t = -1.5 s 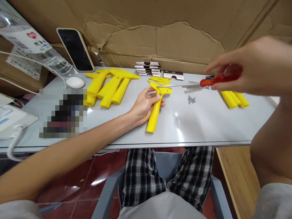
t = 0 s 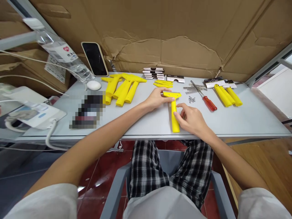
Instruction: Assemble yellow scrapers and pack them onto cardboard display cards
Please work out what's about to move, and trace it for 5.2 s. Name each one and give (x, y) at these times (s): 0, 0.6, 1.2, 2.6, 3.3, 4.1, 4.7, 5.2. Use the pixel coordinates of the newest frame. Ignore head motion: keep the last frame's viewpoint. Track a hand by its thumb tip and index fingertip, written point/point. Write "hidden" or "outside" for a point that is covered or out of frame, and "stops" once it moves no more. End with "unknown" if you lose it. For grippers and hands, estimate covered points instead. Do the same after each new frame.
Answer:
black and white display card: (176, 79) (176, 79) (176, 79) (176, 79) (176, 79) (173, 78) (175, 86) (176, 107)
left hand: (176, 101)/(172, 92) (168, 95)/(170, 93) (164, 106)/(164, 96) (161, 117)/(158, 105) (160, 104)/(158, 104) (157, 88)/(160, 89) (162, 85)/(165, 83) (167, 95)/(168, 92)
right hand: (175, 113)/(175, 108) (172, 106)/(174, 104) (187, 109)/(187, 110) (179, 115)/(180, 104) (182, 110)/(181, 110) (180, 82)/(179, 80) (186, 90)/(184, 89) (184, 113)/(183, 112)

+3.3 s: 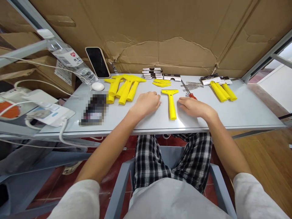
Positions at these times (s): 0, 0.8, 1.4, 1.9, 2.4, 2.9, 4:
yellow scraper: (172, 103) (172, 103) (172, 103) (171, 103) (165, 103) (166, 100) (164, 96)
black and white display card: (172, 77) (171, 77) (172, 84) (173, 103) (173, 108) (176, 119) (172, 115)
left hand: (159, 101)/(157, 101) (156, 87)/(159, 88) (160, 84)/(163, 82) (165, 93)/(167, 90) (165, 90)/(163, 85) (161, 87)/(159, 83) (158, 83)/(156, 79)
right hand: (180, 106)/(179, 106) (177, 81)/(177, 78) (183, 87)/(181, 87) (181, 109)/(181, 108) (179, 115)/(177, 113) (182, 129)/(180, 117) (180, 121)/(178, 114)

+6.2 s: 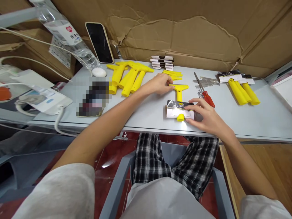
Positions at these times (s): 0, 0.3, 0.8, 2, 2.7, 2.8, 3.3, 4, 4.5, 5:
yellow scraper: (179, 99) (180, 102) (182, 104) (182, 106) (182, 104) stops
black and white display card: (180, 110) (179, 108) (181, 99) (183, 93) (182, 90) (182, 89) stops
left hand: (173, 88)/(173, 88) (173, 91)/(173, 89) (177, 86)/(174, 85) (176, 95)/(184, 94) (176, 93)/(182, 91) (176, 92)/(182, 90) (177, 93)/(180, 85) (169, 110)/(167, 98) stops
right hand: (187, 119)/(184, 109) (186, 116)/(183, 106) (188, 106)/(186, 99) (182, 123)/(177, 116) (184, 120)/(181, 115) (185, 120)/(181, 115) (189, 114)/(185, 108) (188, 112)/(189, 101) stops

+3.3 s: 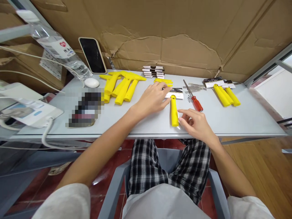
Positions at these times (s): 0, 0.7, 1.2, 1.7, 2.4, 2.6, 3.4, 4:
yellow scraper: (174, 108) (174, 108) (174, 108) (174, 108) (174, 108) (174, 108) (189, 134) (228, 125)
black and white display card: (174, 93) (174, 93) (174, 93) (174, 93) (174, 93) (174, 93) (179, 115) (220, 107)
left hand: (168, 99)/(171, 91) (162, 115)/(159, 104) stops
right hand: (180, 118)/(177, 113) (180, 116)/(181, 105) (178, 117)/(180, 105) (178, 117)/(180, 105) (180, 109)/(178, 105) (172, 101)/(176, 99) (183, 125)/(180, 117) (223, 119)/(219, 109)

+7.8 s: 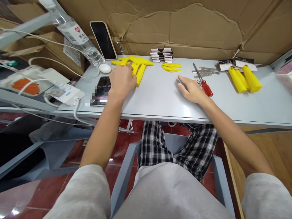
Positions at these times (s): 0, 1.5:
yellow scraper body: (135, 69) (171, 88)
left hand: (134, 75)/(130, 70) (171, 98)/(173, 94)
right hand: (177, 84)/(176, 77) (184, 85)/(179, 86)

